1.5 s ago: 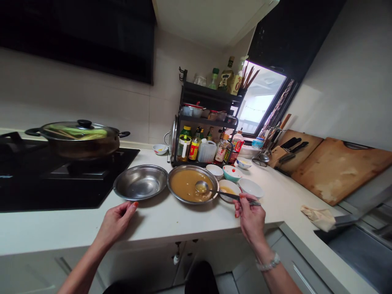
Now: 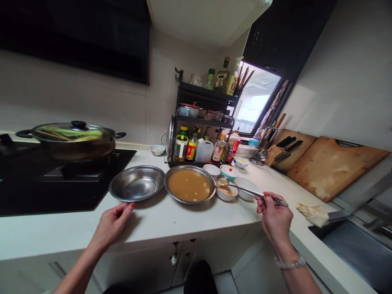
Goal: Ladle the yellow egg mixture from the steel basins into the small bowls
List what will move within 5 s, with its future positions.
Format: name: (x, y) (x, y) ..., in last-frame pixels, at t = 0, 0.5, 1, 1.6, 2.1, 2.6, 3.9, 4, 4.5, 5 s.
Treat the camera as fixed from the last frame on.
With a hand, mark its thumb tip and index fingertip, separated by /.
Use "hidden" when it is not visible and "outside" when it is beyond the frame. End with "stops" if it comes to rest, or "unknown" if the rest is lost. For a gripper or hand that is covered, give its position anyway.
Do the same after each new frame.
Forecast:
long-handled steel ladle: (246, 191) (240, 190) (215, 191) (224, 189) (247, 192) (240, 190) (234, 189) (241, 189) (246, 191) (219, 192)
right hand: (263, 192)/(265, 193) (251, 204)/(248, 199) (228, 192)/(227, 192) (242, 190)/(244, 190) (264, 195)/(264, 195) (253, 202)/(248, 196) (253, 189)/(254, 189) (260, 189)/(261, 190) (257, 203)/(254, 198) (232, 196)/(230, 194)

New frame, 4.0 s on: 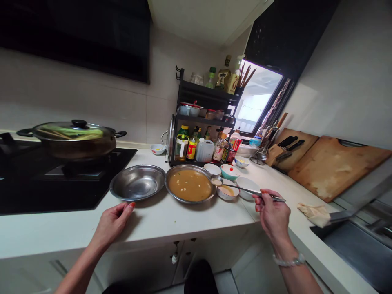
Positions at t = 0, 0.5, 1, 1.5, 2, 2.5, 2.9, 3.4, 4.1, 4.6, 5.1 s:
long-handled steel ladle: (243, 189) (247, 191) (220, 192) (222, 191) (243, 190) (248, 192) (221, 191) (222, 192) (228, 190) (251, 193) (232, 191)
right hand: (261, 189)/(262, 190) (258, 203)/(256, 198) (234, 196)/(231, 194) (242, 190)/(243, 191) (262, 190)/(264, 190) (260, 207)/(255, 202) (234, 202)/(231, 199) (240, 191)/(240, 192) (248, 191)/(249, 192) (266, 196)/(266, 195) (247, 202)/(242, 198)

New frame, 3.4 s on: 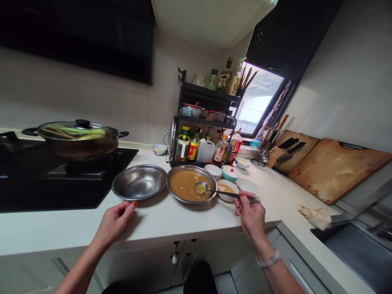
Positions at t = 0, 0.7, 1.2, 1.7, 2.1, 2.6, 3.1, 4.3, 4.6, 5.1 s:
long-handled steel ladle: (222, 193) (229, 191) (251, 194) (232, 192) (222, 193) (226, 192) (250, 192) (215, 190) (220, 191) (239, 190)
right hand: (241, 192)/(241, 193) (248, 192)/(250, 193) (267, 197)/(267, 197) (247, 203)/(243, 199) (237, 196)/(234, 195) (245, 192)/(247, 193) (268, 193)/(269, 194) (232, 191)/(231, 191) (239, 190)/(239, 191) (258, 191)/(259, 192)

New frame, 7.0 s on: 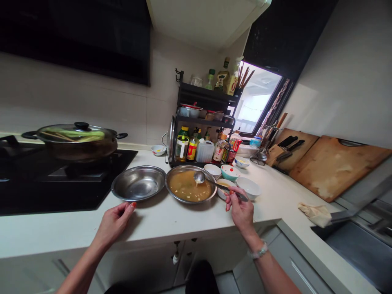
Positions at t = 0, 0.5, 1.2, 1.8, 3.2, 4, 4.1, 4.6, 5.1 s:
long-handled steel ladle: (218, 185) (206, 189) (219, 190) (227, 189) (209, 192) (224, 190) (227, 189) (250, 192) (235, 190)
right hand: (232, 192)/(228, 189) (219, 193)/(216, 191) (236, 189)/(235, 190) (246, 189)/(247, 190) (223, 195)/(220, 194) (242, 190)/(243, 191) (246, 190)/(248, 190) (264, 196)/(263, 195) (249, 201)/(246, 197)

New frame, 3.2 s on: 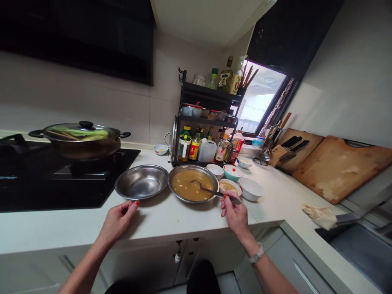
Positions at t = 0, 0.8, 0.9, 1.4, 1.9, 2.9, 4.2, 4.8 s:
long-handled steel ladle: (212, 192) (226, 190) (230, 189) (253, 192) (238, 191) (229, 190) (251, 188) (212, 192)
right hand: (226, 195)/(223, 194) (245, 190)/(246, 191) (249, 190)/(251, 191) (268, 197)/(267, 196) (253, 202)/(249, 198) (247, 188)/(249, 189) (266, 202)/(261, 197) (223, 193)/(219, 192)

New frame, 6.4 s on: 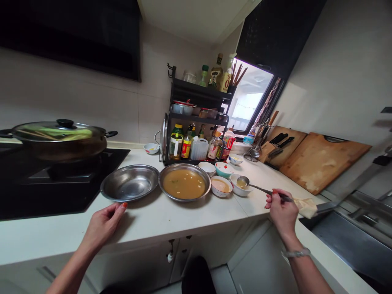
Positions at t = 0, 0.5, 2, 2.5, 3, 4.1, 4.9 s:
long-handled steel ladle: (261, 189) (223, 185) (238, 184) (261, 188) (233, 183) (217, 184) (249, 182)
right hand: (273, 190)/(273, 190) (237, 196)/(233, 192) (255, 185)/(257, 185) (276, 189)/(276, 189) (247, 193)/(244, 189) (232, 183)/(232, 184) (265, 182)/(267, 183)

